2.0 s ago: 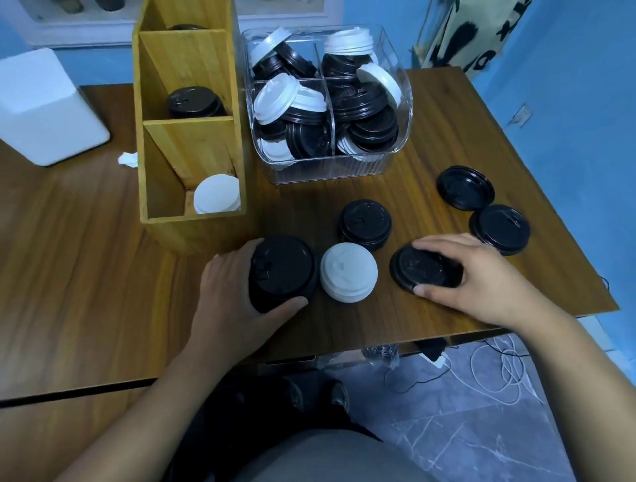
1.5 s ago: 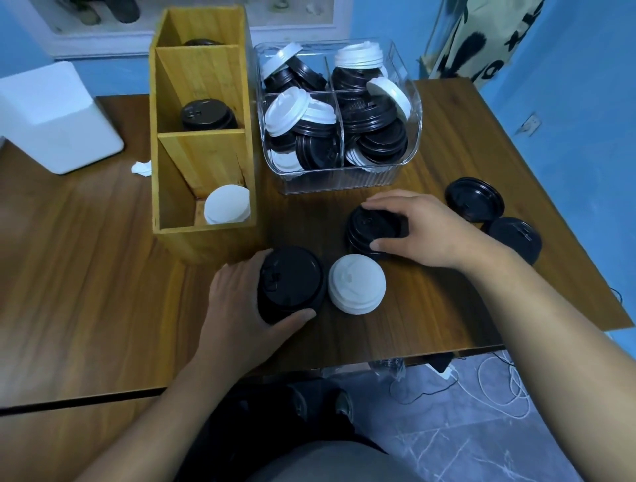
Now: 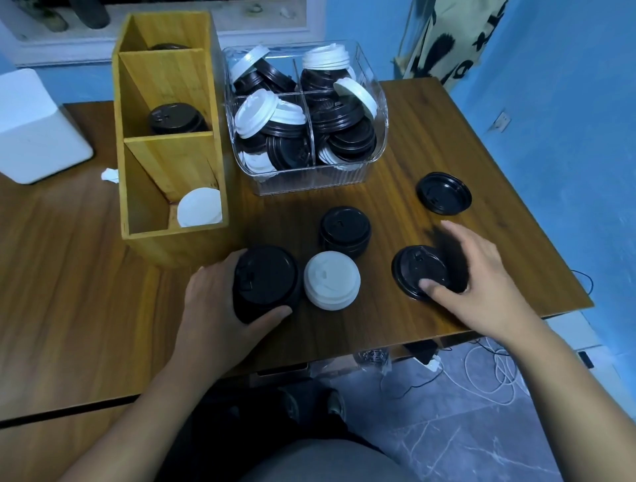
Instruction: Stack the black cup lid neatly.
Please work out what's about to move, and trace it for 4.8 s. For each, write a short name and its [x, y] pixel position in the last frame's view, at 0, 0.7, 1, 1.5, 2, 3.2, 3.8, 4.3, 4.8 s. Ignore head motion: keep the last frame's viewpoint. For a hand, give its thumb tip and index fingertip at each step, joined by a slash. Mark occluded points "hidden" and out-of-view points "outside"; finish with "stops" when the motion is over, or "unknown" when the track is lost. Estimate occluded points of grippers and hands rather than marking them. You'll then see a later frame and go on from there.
black cup lid: [421, 271] [371, 253] [288, 264] [287, 271] [287, 264] [287, 264] [287, 264] hidden hidden
black cup lid: [443, 193] [443, 193] [443, 193] [443, 193] [432, 191] [409, 234] [400, 234] [292, 256] [285, 267]
left hand: [289, 308]/[244, 252] [305, 300]/[260, 252] [304, 296]/[260, 250] [308, 296]/[262, 241] [308, 298]/[262, 236] [303, 295]/[265, 241] [306, 296]/[264, 240] [309, 298]/[265, 249] [310, 309]/[264, 242]
right hand: [420, 282]/[441, 222] [354, 280]/[360, 225] [280, 293]/[267, 233] [280, 299]/[265, 242] [419, 209]/[434, 185] [411, 252]/[397, 211] [379, 252]/[405, 210] [293, 289]/[267, 233] [283, 294]/[260, 255]

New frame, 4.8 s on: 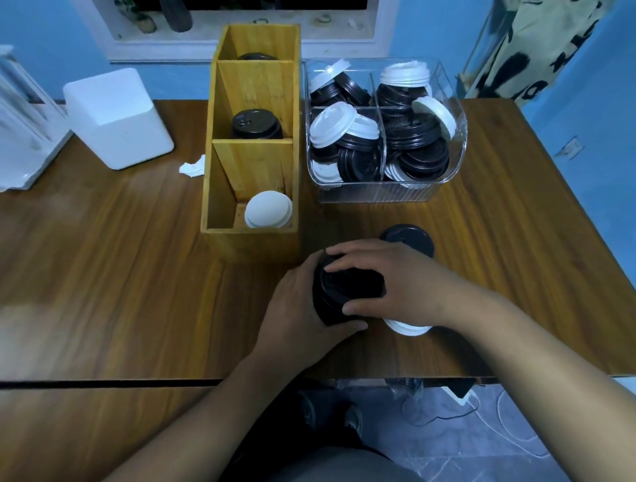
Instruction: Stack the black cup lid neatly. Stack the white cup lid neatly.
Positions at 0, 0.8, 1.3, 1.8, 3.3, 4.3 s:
stack of large black lids: [340, 298] [352, 286] [369, 251] [452, 213] [577, 219] [587, 218]
stack of small black lids: [408, 241] [410, 248] [466, 248] [502, 275] [524, 224] [524, 224]
stack of white lids: [408, 326] [408, 326] [408, 326] [408, 326] [477, 221] [469, 223]
left hand: [365, 325]/[326, 251] [365, 325]/[329, 242] [379, 285]/[366, 224] [453, 222]/[435, 189] [493, 244]/[510, 208] [334, 151]/[348, 93]
right hand: [343, 306]/[323, 264] [419, 264]/[417, 224] [456, 267]/[450, 234] [529, 260]/[516, 226] [552, 248]/[576, 212] [440, 123]/[441, 109]

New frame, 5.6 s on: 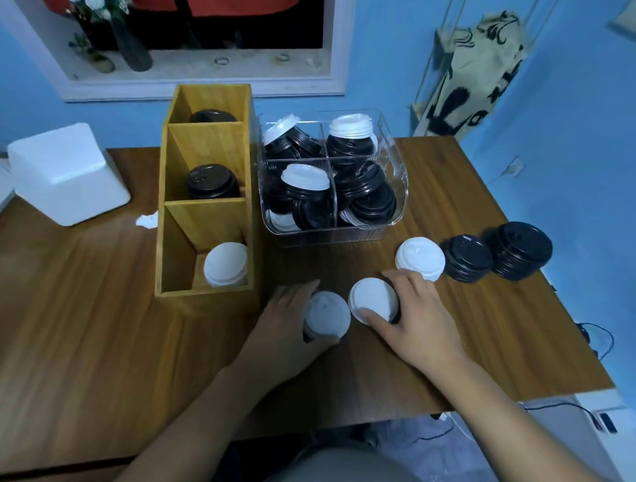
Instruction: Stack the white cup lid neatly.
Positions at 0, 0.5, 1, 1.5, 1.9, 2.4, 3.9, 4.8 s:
white cup lid: [374, 300] [382, 307] [353, 313] [334, 323] [329, 313] [331, 312] hidden hidden
white cup lid: [305, 177] [305, 177] [305, 177] [305, 177] [305, 177] [298, 175] [330, 316] [334, 299]
left hand: [340, 338]/[318, 275] [330, 353]/[327, 287] [337, 351]/[325, 285] [333, 353]/[326, 291] [332, 343]/[320, 288] [337, 341]/[324, 285] [336, 348]/[319, 280] [341, 329]/[326, 274]
right hand: [365, 310]/[381, 275] [371, 321]/[393, 277] [345, 335]/[358, 288] [323, 347]/[327, 300] [314, 318]/[319, 285] [281, 166]/[319, 156] [324, 341]/[321, 289] [350, 170]/[350, 159]

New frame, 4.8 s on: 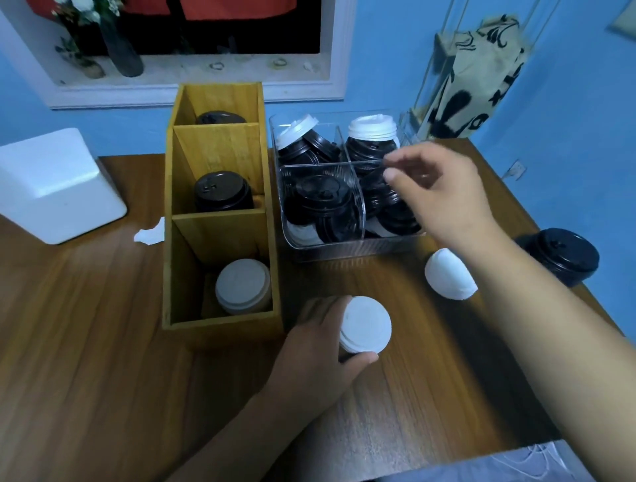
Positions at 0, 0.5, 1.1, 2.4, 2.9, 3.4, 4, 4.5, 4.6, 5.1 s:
nested white cup lids: [372, 127] [366, 125] [416, 315] [430, 339] [425, 336] [421, 333] [418, 316] [366, 319] [366, 320] [361, 312]
left hand: [378, 356]/[356, 292] [384, 348]/[356, 284] [375, 349]/[349, 290] [373, 354]/[349, 295] [373, 353]/[349, 294] [372, 354]/[349, 295] [369, 356]/[345, 285] [372, 358]/[344, 291] [374, 361]/[346, 294] [377, 347]/[348, 285]
right hand: [386, 174]/[385, 162] [351, 132]/[369, 114] [404, 339]/[415, 303] [416, 369]/[431, 311] [420, 372]/[422, 308] [409, 356]/[417, 304] [407, 348]/[421, 290] [351, 338]/[360, 288] [352, 337]/[359, 287] [355, 289]/[356, 257]

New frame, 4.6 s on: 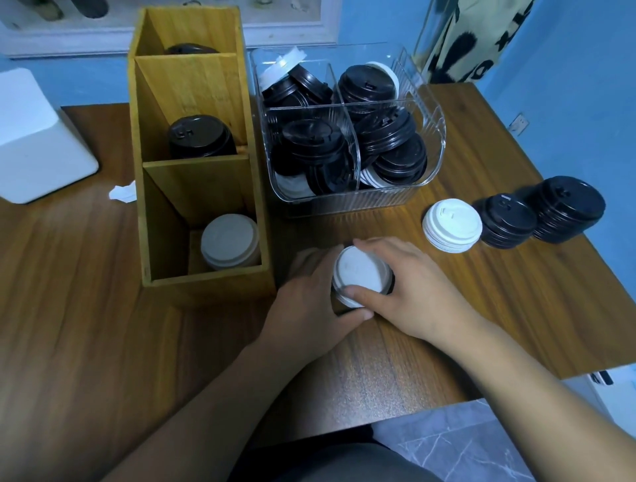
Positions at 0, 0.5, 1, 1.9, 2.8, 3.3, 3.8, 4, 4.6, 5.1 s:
white cup lid: [281, 68] [281, 68] [280, 66] [393, 232] [424, 274] [358, 266] [355, 261] [355, 261] [355, 261] [344, 272]
nested black cup lids: [385, 130] [385, 130] [385, 130] [385, 130] [385, 130] [385, 130] [385, 130] [389, 129] [407, 133] [418, 304]
left hand: [370, 314]/[340, 249] [372, 301]/[343, 239] [371, 288]/[337, 226] [368, 294]/[341, 236] [364, 298]/[332, 237] [368, 302]/[336, 238] [369, 291]/[336, 237] [368, 293]/[336, 236] [368, 291]/[330, 228] [367, 306]/[329, 246]
right hand: [346, 292]/[354, 241] [349, 240]/[351, 208] [279, 85]/[293, 42] [416, 228]/[404, 217] [410, 301]/[425, 253] [349, 291]/[344, 241] [380, 185]/[388, 160] [370, 136]/[400, 85] [386, 153]/[421, 93] [396, 322]/[426, 272]

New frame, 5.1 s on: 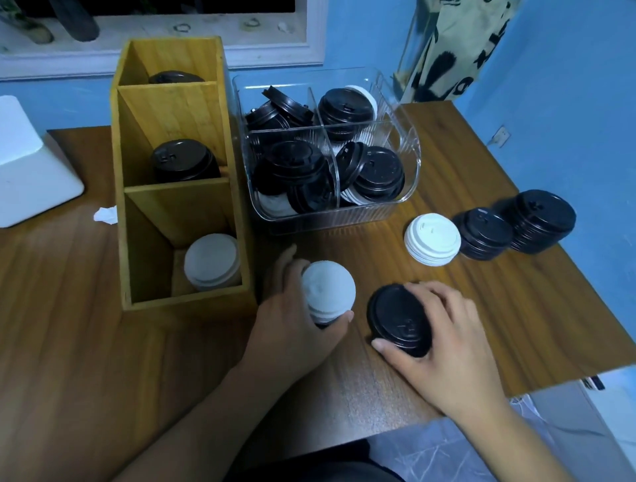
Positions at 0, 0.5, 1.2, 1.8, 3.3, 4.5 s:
white cup lid: [327, 288] [324, 305] [332, 308] [325, 299] stops
nested black cup lids: [399, 318] [388, 309] [388, 307] [383, 310] stops
black cup lid: [294, 160] [294, 160] [294, 160] [289, 160] [413, 299] [382, 302]
left hand: [349, 322]/[312, 263] [346, 337]/[303, 280] [355, 330]/[328, 279] [348, 321]/[311, 266] stops
right hand: [378, 337]/[406, 287] [373, 335]/[388, 270] [375, 341]/[378, 274] [279, 171]/[286, 129] [395, 332]/[400, 266] [351, 190]/[355, 135]

